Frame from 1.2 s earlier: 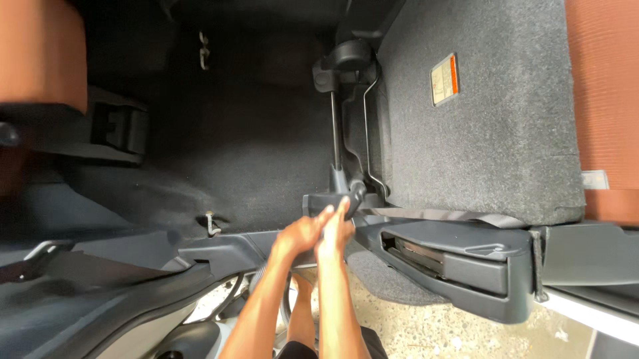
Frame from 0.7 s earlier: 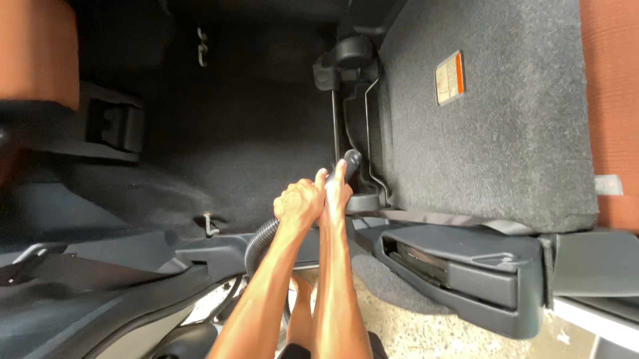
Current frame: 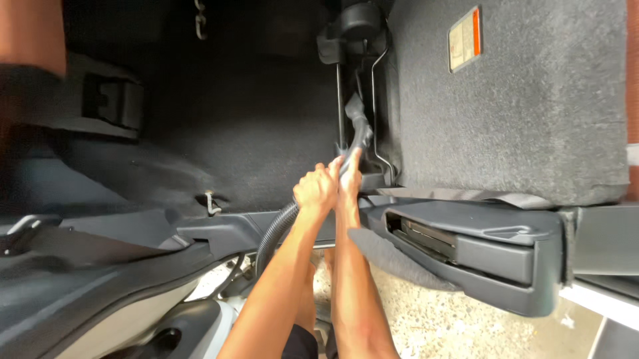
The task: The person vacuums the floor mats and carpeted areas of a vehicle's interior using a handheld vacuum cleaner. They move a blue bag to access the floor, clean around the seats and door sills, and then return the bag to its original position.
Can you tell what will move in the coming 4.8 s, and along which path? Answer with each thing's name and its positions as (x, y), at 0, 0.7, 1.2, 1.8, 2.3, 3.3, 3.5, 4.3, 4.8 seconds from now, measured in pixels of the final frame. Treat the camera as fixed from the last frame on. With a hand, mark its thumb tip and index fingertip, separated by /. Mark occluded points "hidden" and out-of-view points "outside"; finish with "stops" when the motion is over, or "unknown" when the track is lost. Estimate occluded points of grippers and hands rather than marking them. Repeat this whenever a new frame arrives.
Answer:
black vacuum hose with crevice nozzle: (355, 145) (310, 168) (305, 203) (305, 221) (290, 235) (289, 241) (314, 241) (294, 281) (321, 250)
left hand: (341, 168)/(326, 187) (300, 215)/(310, 210) (286, 244)/(305, 258) (292, 264)/(308, 274) (294, 285)/(306, 277) (313, 286)/(322, 277) (331, 285)/(319, 270) (319, 317)/(342, 299) (348, 279)/(364, 252)
right hand: (353, 156)/(334, 168) (294, 190)/(313, 196) (291, 225)/(300, 234) (296, 240)/(300, 253) (288, 257)/(294, 262) (294, 271)/(310, 271) (318, 260)/(326, 270) (313, 314)/(325, 302) (339, 258)/(357, 255)

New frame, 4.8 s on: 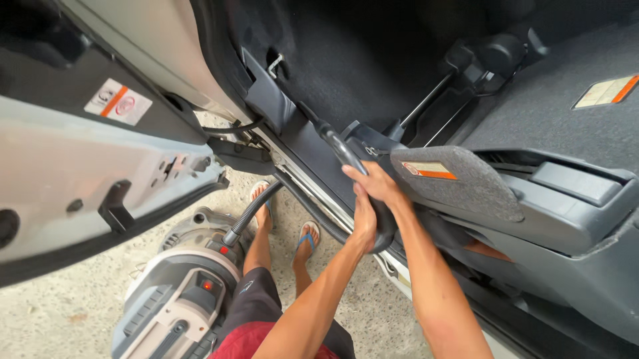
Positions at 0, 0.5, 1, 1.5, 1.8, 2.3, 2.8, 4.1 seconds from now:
black vacuum hose with crevice nozzle: (344, 155) (369, 172) (337, 141) (355, 162) (343, 189) (302, 132) (325, 94) outside
left hand: (360, 180)/(372, 188) (389, 214)/(385, 218) (348, 173)/(351, 189) (343, 193)/(350, 215) (337, 233)/(339, 253) (304, 170)/(327, 186) (336, 125)/(341, 143) outside
right hand: (346, 177)/(359, 189) (380, 202)/(377, 214) (335, 158)/(339, 176) (342, 177)/(342, 186) (334, 211)/(330, 228) (296, 155)/(307, 169) (321, 113)/(328, 134) outside

